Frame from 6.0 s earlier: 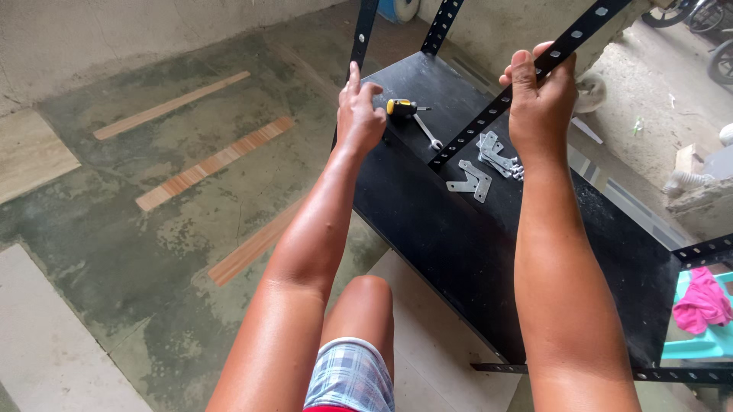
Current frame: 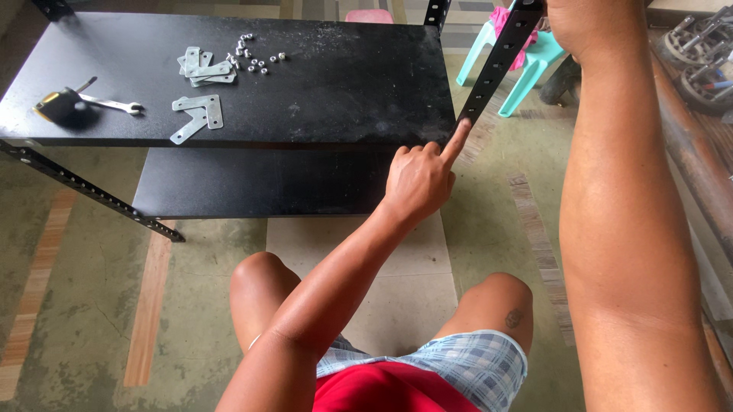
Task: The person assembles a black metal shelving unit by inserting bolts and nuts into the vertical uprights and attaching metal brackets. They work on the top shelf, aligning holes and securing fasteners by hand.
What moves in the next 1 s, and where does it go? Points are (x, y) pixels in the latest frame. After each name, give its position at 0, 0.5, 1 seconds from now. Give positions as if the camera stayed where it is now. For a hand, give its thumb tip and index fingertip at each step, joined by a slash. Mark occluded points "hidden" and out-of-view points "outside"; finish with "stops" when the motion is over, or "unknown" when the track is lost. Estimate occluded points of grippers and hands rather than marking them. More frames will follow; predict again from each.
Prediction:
left hand: (441, 169)/(465, 117) (447, 159)/(477, 101) (469, 160)/(494, 100)

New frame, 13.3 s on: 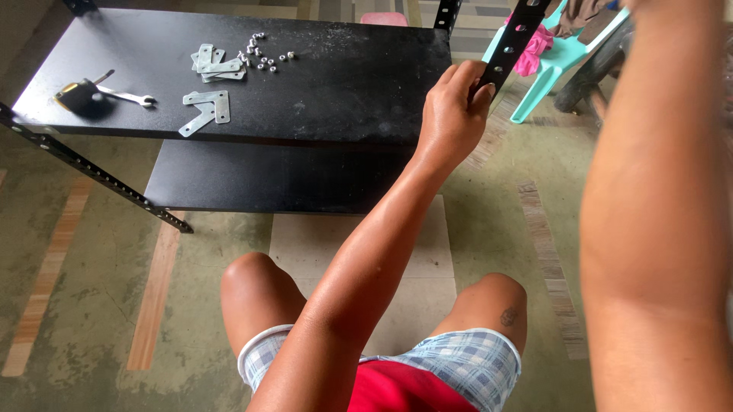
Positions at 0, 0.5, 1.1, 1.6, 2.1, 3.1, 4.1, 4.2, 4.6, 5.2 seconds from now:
black perforated metal angle bar: (515, 38) (516, 40) (526, 44) (538, 53) (545, 57) (537, 59) (532, 61) (533, 58) (535, 58) (529, 61)
left hand: (491, 87)/(486, 74) (490, 94)/(486, 77) (475, 100)/(494, 66) (281, 87)/(278, 86) (285, 81)/(287, 81) (504, 91)/(497, 100) (497, 91)/(490, 102) (493, 90)/(492, 100) (496, 88)/(491, 99) (496, 88)/(483, 99)
right hand: outside (484, 83)/(499, 45) (496, 89)/(506, 61) (510, 93)/(519, 56) (516, 99)/(522, 67) (508, 104)/(519, 70) (505, 104)/(518, 66) stops

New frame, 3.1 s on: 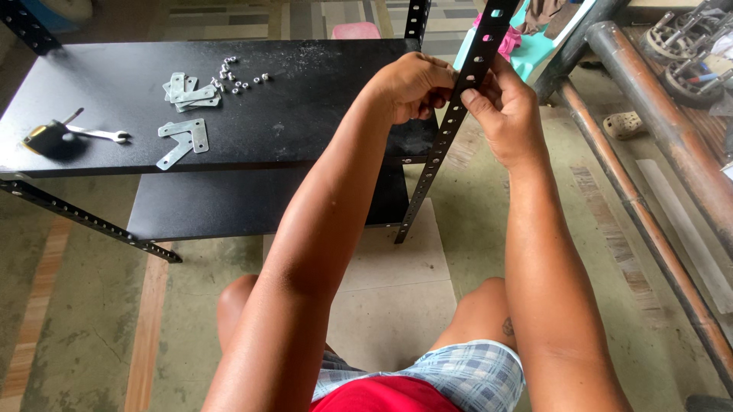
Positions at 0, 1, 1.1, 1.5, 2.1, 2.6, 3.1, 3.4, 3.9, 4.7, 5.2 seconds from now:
black perforated metal angle bar: (486, 44) (481, 46) (481, 43) (483, 43) (478, 46) (476, 45) (472, 52) (473, 52) (471, 55) stops
left hand: (461, 78)/(455, 87) (453, 78)/(448, 91) (450, 78)/(450, 88) (452, 76)/(449, 88) (452, 76)/(441, 89) (448, 79)/(444, 91) (446, 85)/(439, 95) stops
right hand: (464, 92)/(471, 56) (461, 92)/(469, 52) (462, 91)/(470, 51) (462, 90)/(472, 48) (459, 91)/(469, 46) (458, 91)/(468, 46) (453, 98)/(462, 55) (456, 98)/(465, 54) (453, 98)/(461, 56) stops

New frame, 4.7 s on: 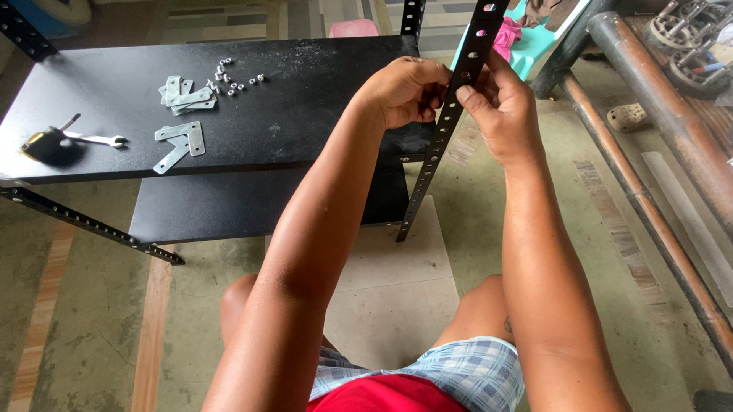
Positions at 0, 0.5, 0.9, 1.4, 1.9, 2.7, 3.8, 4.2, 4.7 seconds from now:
black perforated metal angle bar: (479, 42) (478, 45) (478, 46) (478, 47) (477, 48) (475, 45) (493, 32) (496, 28) (494, 17)
left hand: (449, 77)/(451, 86) (454, 77)/(447, 89) (455, 78)/(445, 92) (450, 79)/(451, 89) (452, 81)/(445, 90) (449, 76)/(445, 86) (451, 102)/(450, 93) (346, 91)/(346, 87) (262, 94)/(249, 98)
right hand: (459, 89)/(470, 45) (458, 91)/(467, 50) (459, 93)/(470, 47) (460, 94)/(471, 50) (459, 93)/(469, 50) (457, 91)/(469, 47) (470, 83)/(479, 38) (471, 80)/(482, 34) (466, 71)/(474, 37)

